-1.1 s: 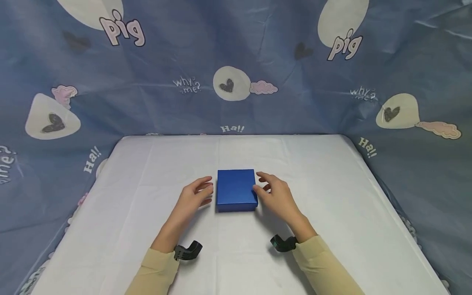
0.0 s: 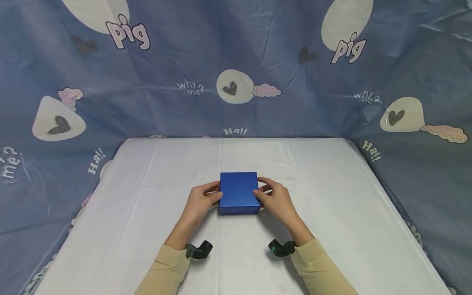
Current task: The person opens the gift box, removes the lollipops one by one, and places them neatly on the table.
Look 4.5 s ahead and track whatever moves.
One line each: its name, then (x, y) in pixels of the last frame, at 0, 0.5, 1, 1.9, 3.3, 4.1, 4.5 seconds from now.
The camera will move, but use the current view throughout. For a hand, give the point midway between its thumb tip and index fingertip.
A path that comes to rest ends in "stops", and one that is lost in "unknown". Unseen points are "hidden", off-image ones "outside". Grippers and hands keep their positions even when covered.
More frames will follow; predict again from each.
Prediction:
blue gift box lid: (239, 190) (239, 191) (238, 190) (239, 186) (225, 181) (211, 178) (203, 177)
left hand: (217, 188) (216, 187) (216, 187) (215, 184) (198, 177) (184, 179) (175, 179)
right hand: (250, 185) (250, 185) (250, 185) (251, 180) (239, 174) (227, 174) (220, 174)

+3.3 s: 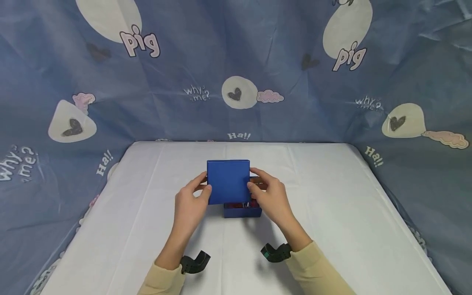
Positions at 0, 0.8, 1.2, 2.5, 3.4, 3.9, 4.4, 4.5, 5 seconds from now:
blue gift box lid: (229, 182) (216, 179) (208, 178) (192, 186) (178, 192) (169, 198) (168, 205) stops
left hand: (203, 178) (190, 180) (180, 180) (165, 189) (148, 196) (140, 202) (140, 206) stops
right hand: (243, 176) (231, 175) (224, 176) (211, 181) (192, 193) (186, 202) (182, 209) stops

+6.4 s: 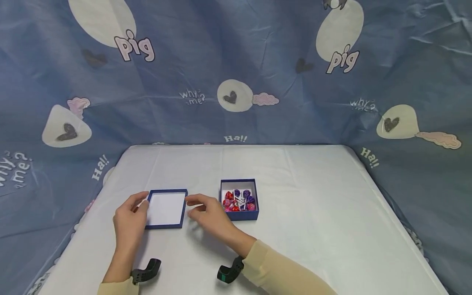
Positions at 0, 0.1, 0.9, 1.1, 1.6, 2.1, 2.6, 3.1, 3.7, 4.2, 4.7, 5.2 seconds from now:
left hand: (141, 197) (143, 194) (190, 190) (198, 191) (211, 194) (216, 198) stops
right hand: (181, 206) (183, 203) (214, 186) (222, 185) (235, 189) (238, 197) (237, 202) (235, 205) (236, 201) (241, 194) (245, 189) (251, 181)

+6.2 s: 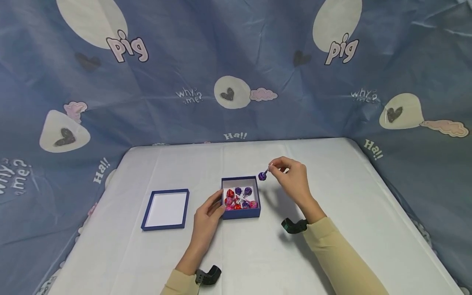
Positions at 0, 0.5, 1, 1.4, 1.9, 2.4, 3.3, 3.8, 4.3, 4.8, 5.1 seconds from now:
purple lollipop: (263, 176) (264, 181) (261, 185) (260, 186) (261, 186) (261, 185) (261, 186) (261, 186) hidden hidden hidden
right hand: (265, 167) (268, 171) (266, 174) (267, 183) (267, 185) (267, 186) (269, 187) (261, 176) (242, 181) (231, 187) (229, 188)

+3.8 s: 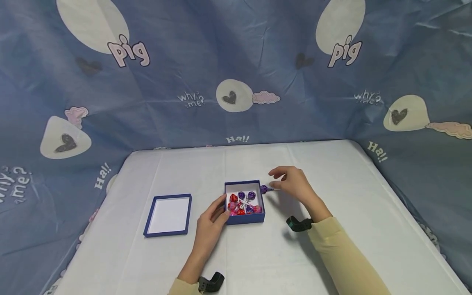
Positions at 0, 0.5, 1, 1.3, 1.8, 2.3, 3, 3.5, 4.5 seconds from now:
red lollipop: (241, 212) (241, 212) (241, 212) (241, 212) (241, 212) (241, 212) (237, 208) (237, 209) (240, 199)
right hand: (265, 179) (246, 185) (234, 192) (232, 192) (230, 194) (232, 196) (238, 202) (239, 202) (244, 188)

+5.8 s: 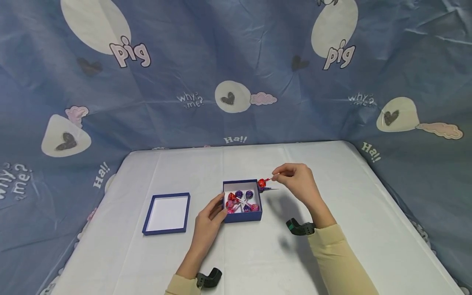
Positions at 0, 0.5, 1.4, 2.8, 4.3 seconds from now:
red lollipop: (262, 183) (265, 187) (264, 197) stops
right hand: (268, 176) (271, 181) (272, 191) (269, 196) (263, 183)

